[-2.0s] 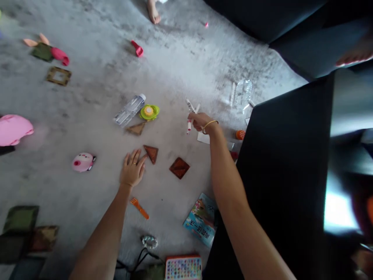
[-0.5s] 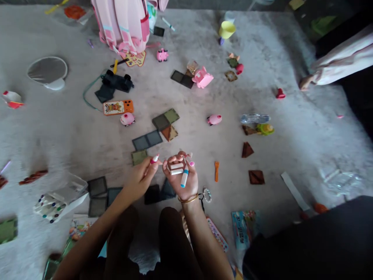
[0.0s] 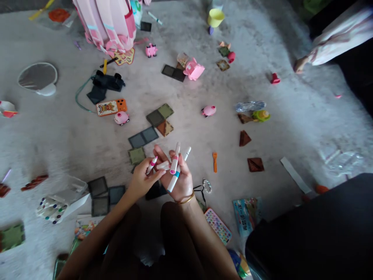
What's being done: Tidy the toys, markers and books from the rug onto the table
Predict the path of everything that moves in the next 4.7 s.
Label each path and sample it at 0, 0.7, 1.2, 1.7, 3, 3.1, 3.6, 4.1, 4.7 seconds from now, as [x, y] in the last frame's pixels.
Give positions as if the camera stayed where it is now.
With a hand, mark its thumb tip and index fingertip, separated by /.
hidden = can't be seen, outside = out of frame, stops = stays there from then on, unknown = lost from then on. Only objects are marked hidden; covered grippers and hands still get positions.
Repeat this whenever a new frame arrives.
bunch of white markers: [177, 165] [174, 166] [179, 166] [183, 165] [183, 171] [179, 173] [192, 164] [187, 166] [195, 144]
white marker with pink band: [151, 166] [146, 165] [152, 168] [159, 173] [157, 170] [157, 170] [158, 170] [151, 167] [140, 160]
left hand: [163, 170]/[158, 168] [159, 167]/[155, 160] [161, 169]/[160, 166] [167, 175]/[163, 175] unknown
right hand: [178, 154]/[172, 156] [177, 153]/[173, 155] [179, 156]/[172, 157] [189, 152]/[184, 155] [189, 150]/[188, 157] [184, 152]/[182, 159] [195, 157]/[183, 161] [188, 161]/[178, 164] [196, 135]/[192, 140]

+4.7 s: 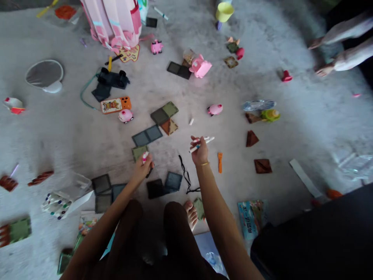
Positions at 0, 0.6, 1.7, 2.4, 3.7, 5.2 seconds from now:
bunch of white markers: [201, 143] [193, 130] [166, 160] [180, 156] [184, 156] [178, 156]
white marker with pink band: [144, 159] [141, 157] [141, 156] [137, 158] [142, 161] [160, 166]
left hand: [152, 153]/[152, 166] [150, 151]/[153, 152] [149, 151]/[154, 150] [148, 153]/[153, 152] [150, 154]/[154, 148] [157, 168]/[159, 169]
right hand: [202, 133]/[198, 139] [193, 121]/[190, 128] [167, 148]/[166, 156] [178, 150]/[172, 152] [177, 150]/[175, 156] [166, 161]/[167, 163]

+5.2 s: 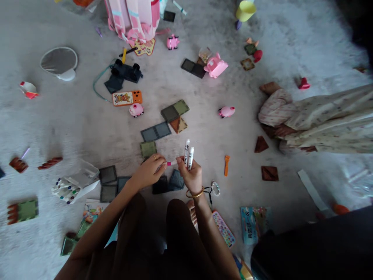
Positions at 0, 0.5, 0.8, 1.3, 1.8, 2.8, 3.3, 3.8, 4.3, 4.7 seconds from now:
bunch of white markers: [189, 156] [180, 151] [112, 161] [59, 161] [49, 167] [28, 182] [22, 206] [55, 169] [46, 182] outside
white marker with pink band: [170, 163] [163, 159] [96, 157] hidden hidden hidden hidden hidden hidden hidden
left hand: [167, 165]/[168, 167] [160, 160]/[162, 169] [94, 162]/[106, 158] [41, 190]/[37, 183] [20, 194]/[23, 191] [53, 191]/[58, 187] [55, 190]/[58, 188] [66, 187]/[60, 185] [57, 181]/[53, 181] [19, 198]/[28, 183]
right hand: [177, 159]/[177, 161] [170, 154]/[165, 154] [100, 166]/[108, 171] [46, 171]/[62, 173] unknown

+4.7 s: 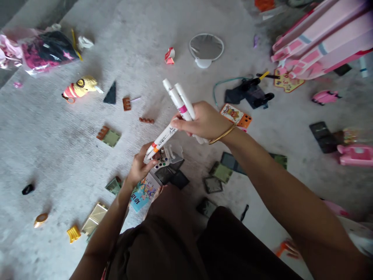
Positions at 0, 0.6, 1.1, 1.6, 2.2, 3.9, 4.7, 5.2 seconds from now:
bunch of white markers: [182, 107] [173, 140] [181, 144] [181, 145] [178, 149] [178, 144] [174, 156] [163, 165]
left hand: [154, 158]/[154, 145] [157, 158]/[154, 158] [167, 157]/[160, 138] [163, 163]/[155, 141] [156, 161]/[160, 161] [155, 167]/[145, 151] [151, 161]/[148, 146] [158, 172]/[145, 151]
right hand: [169, 121]/[174, 124] [165, 149]/[164, 149] [172, 138]/[169, 148] [174, 141]/[168, 149] [167, 146]/[171, 158] [165, 149]/[163, 152] [160, 157]/[157, 156] [156, 171]/[154, 162]

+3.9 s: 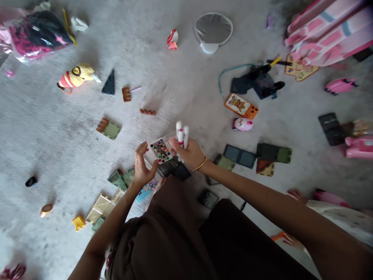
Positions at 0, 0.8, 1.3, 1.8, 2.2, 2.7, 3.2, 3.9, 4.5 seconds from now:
bunch of white markers: [182, 136] [178, 149] [167, 158] [173, 152] [178, 147] [168, 172] [175, 173] [178, 174] [180, 175]
left hand: [158, 160]/[148, 143] [154, 154]/[151, 138] [161, 165]/[147, 144] [165, 164]/[153, 142] [159, 160]/[157, 154] [127, 155]/[134, 157] [156, 168]/[164, 163] [158, 159]/[169, 170] [152, 155]/[150, 165]
right hand: [169, 141]/[166, 144] [164, 149]/[161, 149] [159, 164]/[157, 155] [163, 160]/[161, 160] [186, 121]/[179, 128] [162, 171]/[165, 178] [166, 153]/[166, 173] [171, 143]/[169, 144] [168, 160]/[163, 168]

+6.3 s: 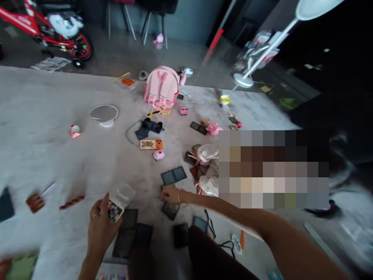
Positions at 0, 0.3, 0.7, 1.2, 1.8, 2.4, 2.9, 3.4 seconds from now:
clear plastic marker case: [117, 207] [153, 217] [209, 232] [231, 263] outside hidden outside outside

